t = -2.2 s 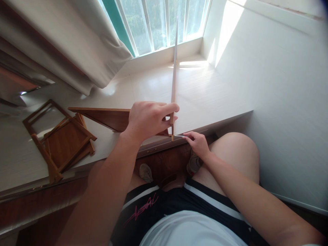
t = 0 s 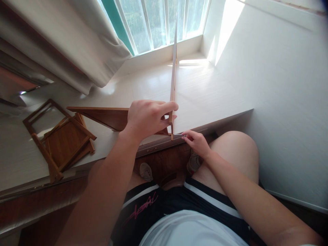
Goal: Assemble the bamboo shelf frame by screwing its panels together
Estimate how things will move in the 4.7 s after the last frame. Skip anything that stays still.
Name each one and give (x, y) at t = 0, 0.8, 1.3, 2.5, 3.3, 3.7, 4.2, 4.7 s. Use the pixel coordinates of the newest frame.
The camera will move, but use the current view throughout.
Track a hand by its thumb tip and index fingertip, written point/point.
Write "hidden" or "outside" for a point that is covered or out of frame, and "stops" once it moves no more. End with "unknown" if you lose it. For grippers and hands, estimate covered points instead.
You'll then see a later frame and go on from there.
partly assembled bamboo shelf frame: (173, 95) (173, 94) (173, 95) (172, 96) (174, 93) (174, 90) (171, 87) (171, 94)
left hand: (172, 114)/(173, 111) (171, 115)/(173, 111) (171, 115)/(173, 111) (173, 118)/(175, 112) (174, 115)/(173, 109) (173, 112)/(171, 107) (169, 107)/(166, 104) (172, 119)/(168, 115)

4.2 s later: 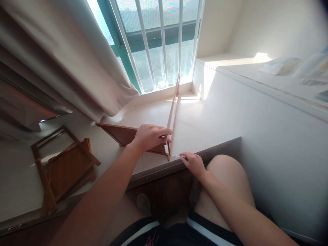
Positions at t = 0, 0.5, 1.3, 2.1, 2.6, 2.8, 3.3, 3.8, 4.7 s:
small metal hex key: (176, 157) (177, 163) (179, 164) (179, 160) (179, 164) stops
partly assembled bamboo shelf frame: (172, 123) (172, 129) (176, 130) (176, 126) (175, 129) stops
left hand: (171, 138)/(169, 135) (173, 148)/(170, 144) (174, 151)/(173, 145) (173, 146)/(175, 140) (171, 150)/(174, 149) (171, 151)/(175, 149) (174, 152)/(175, 149) stops
right hand: (181, 158)/(180, 156) (182, 165)/(181, 162) (183, 166)/(181, 164) (184, 162)/(182, 161) (183, 165)/(185, 169) (184, 166)/(184, 169) (186, 169)/(184, 164) (186, 168)/(183, 164) (183, 162)/(183, 166)

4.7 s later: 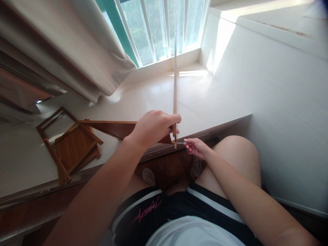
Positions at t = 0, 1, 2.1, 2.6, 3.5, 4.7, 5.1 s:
right hand: (185, 140)/(185, 144) (185, 144)/(187, 148) (188, 146)/(184, 145) (188, 147)/(184, 144) (186, 146)/(183, 144) (185, 144)/(182, 144) (183, 146)/(182, 143)

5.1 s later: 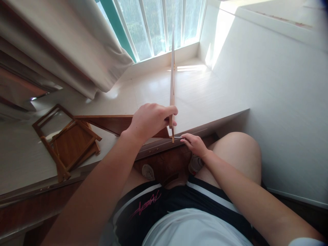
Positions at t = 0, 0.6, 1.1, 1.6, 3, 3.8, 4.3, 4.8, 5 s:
small metal hex key: (178, 138) (179, 137) (180, 137) (181, 136) (182, 134) (280, 96) hidden hidden hidden
left hand: (177, 123)/(173, 115) (177, 123)/(173, 115) (177, 122)/(173, 115) (179, 121)/(175, 115) (163, 119)/(171, 100) (164, 113)/(174, 109) unknown
right hand: (181, 141)/(180, 138) (183, 135)/(184, 142) (183, 137)/(187, 141) (183, 136)/(189, 139) (185, 136)/(186, 142) (273, 101)/(268, 114) outside outside outside

